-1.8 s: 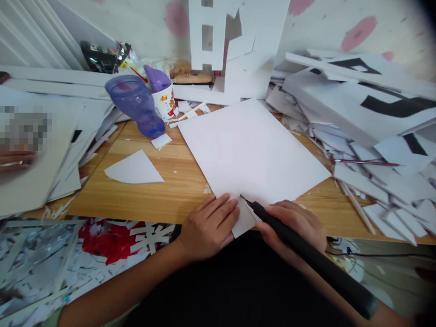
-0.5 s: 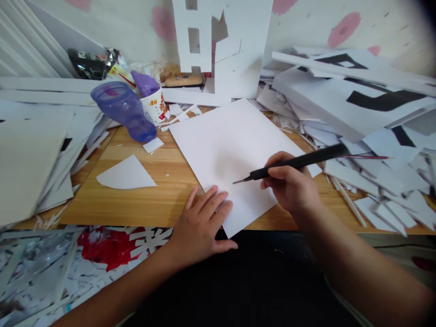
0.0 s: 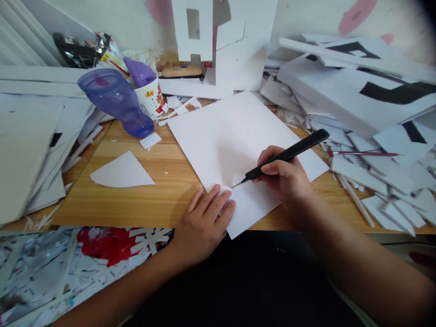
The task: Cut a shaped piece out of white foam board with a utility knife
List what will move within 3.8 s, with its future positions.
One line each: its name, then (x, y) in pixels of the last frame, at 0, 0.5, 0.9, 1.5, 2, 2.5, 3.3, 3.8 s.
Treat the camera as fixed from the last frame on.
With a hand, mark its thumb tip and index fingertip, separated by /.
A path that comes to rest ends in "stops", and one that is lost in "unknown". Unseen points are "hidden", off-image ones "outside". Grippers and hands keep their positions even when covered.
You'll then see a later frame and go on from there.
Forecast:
black utility knife: (285, 157) (282, 153) (280, 154) (282, 151) (284, 148) (289, 146) (319, 171) (325, 209)
left hand: (224, 220)/(233, 204) (224, 218)/(234, 204) (222, 219)/(234, 203) (224, 218)/(235, 205) (224, 218)/(235, 204) (222, 218)/(234, 204) (230, 219)/(242, 198) (234, 215)/(249, 199)
right hand: (263, 170)/(264, 165) (243, 174)/(250, 169) (245, 169)/(252, 168) (249, 165)/(258, 164) (251, 161)/(261, 160) (255, 157)/(264, 158) (276, 175)/(282, 164) (276, 190)/(285, 187)

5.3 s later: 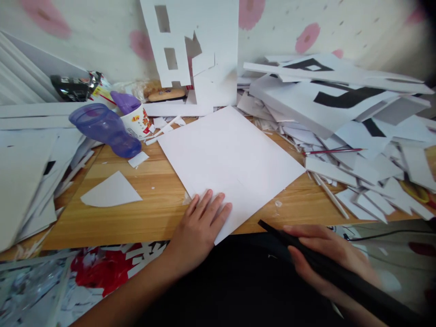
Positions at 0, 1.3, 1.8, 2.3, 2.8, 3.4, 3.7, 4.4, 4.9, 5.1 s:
black utility knife: (327, 271) (262, 241) (269, 248) (310, 278) (286, 166) (270, 157) (269, 158) (268, 153) (269, 151) (270, 149)
left hand: (211, 223)/(229, 207) (210, 224)/(219, 212) (210, 224)/(218, 210) (207, 226)/(219, 211) (229, 233)/(239, 212) (229, 226)/(238, 211) stops
right hand: (290, 245)/(296, 239) (230, 218)/(230, 210) (238, 225)/(236, 218) (277, 252)/(277, 249) (264, 174)/(261, 165) (242, 165)/(252, 167) (241, 168)/(250, 170) (242, 166)/(249, 166) (244, 163)/(251, 164) (244, 163)/(251, 162)

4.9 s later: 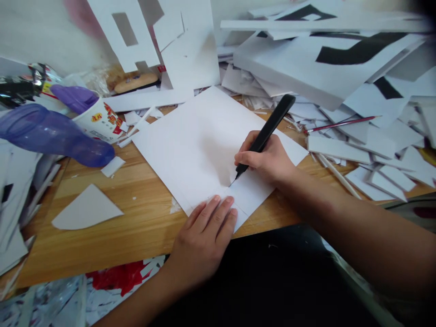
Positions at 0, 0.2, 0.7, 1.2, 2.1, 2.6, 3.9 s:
large white foam board sheet: (215, 153) (215, 153) (215, 153) (215, 153) (215, 153) (216, 160) (216, 166)
black utility knife: (263, 137) (263, 135) (263, 134) (270, 131) (272, 140) (353, 81) (279, 161)
left hand: (225, 230)/(235, 212) (224, 230)/(234, 213) (223, 229)/(234, 212) (225, 230)/(235, 212) (227, 252)/(237, 226) (229, 248)/(240, 221) (200, 265)/(198, 250)
right hand: (234, 157)/(243, 156) (233, 156)/(243, 155) (234, 152)/(245, 152) (240, 148)/(250, 147) (238, 153)/(250, 154) (249, 117)/(258, 114) (232, 237)/(223, 233)

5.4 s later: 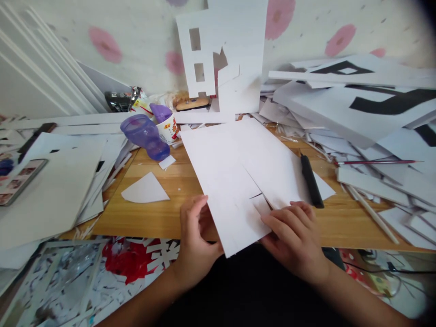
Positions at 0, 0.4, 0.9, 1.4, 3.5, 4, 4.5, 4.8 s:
left hand: (232, 233)/(206, 197) (219, 225)/(217, 198) (232, 221)/(235, 212) (236, 228)/(235, 213) (258, 210)/(261, 218) (193, 195)/(207, 196) (228, 206)/(230, 201) (231, 207)/(232, 204)
right hand: (261, 227)/(263, 221) (261, 227)/(260, 224) (259, 236)/(248, 232) (264, 226)/(264, 218) (272, 229)/(269, 218) (278, 231)/(270, 232) (272, 250)/(267, 244) (272, 247)/(267, 244)

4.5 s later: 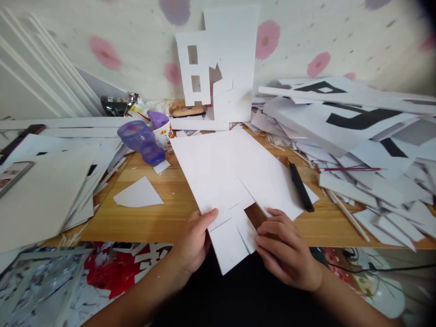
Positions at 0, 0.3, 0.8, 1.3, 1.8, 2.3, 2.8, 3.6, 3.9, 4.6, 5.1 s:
large white foam board sheet: (235, 183) (234, 182) (237, 180) (237, 181) (238, 177) stops
left hand: (221, 209)/(223, 205) (223, 210)/(224, 207) (223, 209)/(219, 227) (224, 210)/(216, 229) (230, 231)/(229, 220) (221, 228)/(229, 231) (207, 205)/(212, 199) (226, 231)/(230, 230) (226, 228)/(231, 228) (228, 232)/(232, 230) (227, 231)/(229, 225)
right hand: (261, 250)/(256, 244) (260, 247)/(256, 244) (244, 258)/(240, 261) (236, 249)/(237, 250) (240, 235)/(240, 227) (246, 234)/(245, 228) (249, 236)/(249, 231) (254, 237)/(248, 226) (254, 237)/(245, 222) (255, 232)/(240, 220) (255, 240)/(243, 233)

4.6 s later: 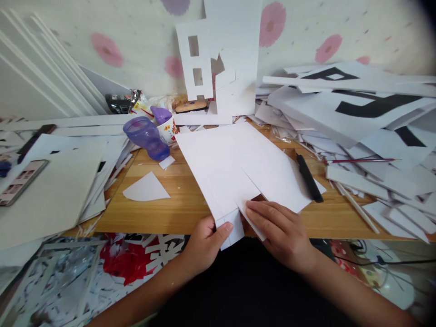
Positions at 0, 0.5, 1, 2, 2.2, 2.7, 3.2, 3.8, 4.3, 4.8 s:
small rectangular foam strip: (251, 219) (248, 220) hidden hidden hidden (247, 208) (241, 208) (236, 211) (207, 204) (180, 197)
left hand: (233, 223)/(237, 222) (232, 223)/(233, 216) (236, 231)/(241, 216) (225, 182)/(222, 173) (236, 193)/(224, 173) (248, 204)/(249, 197) (243, 205)/(250, 202) (235, 217)/(243, 210) (220, 211)/(222, 196) (224, 222)/(229, 209)
right hand: (260, 223)/(245, 212) (260, 231)/(248, 224) (250, 207)/(243, 185) (257, 202)/(245, 183) (281, 231)/(273, 194) (296, 204)/(282, 186) (287, 212)/(269, 194) (282, 212)/(266, 194) (281, 203)/(269, 186) (280, 202)/(267, 186)

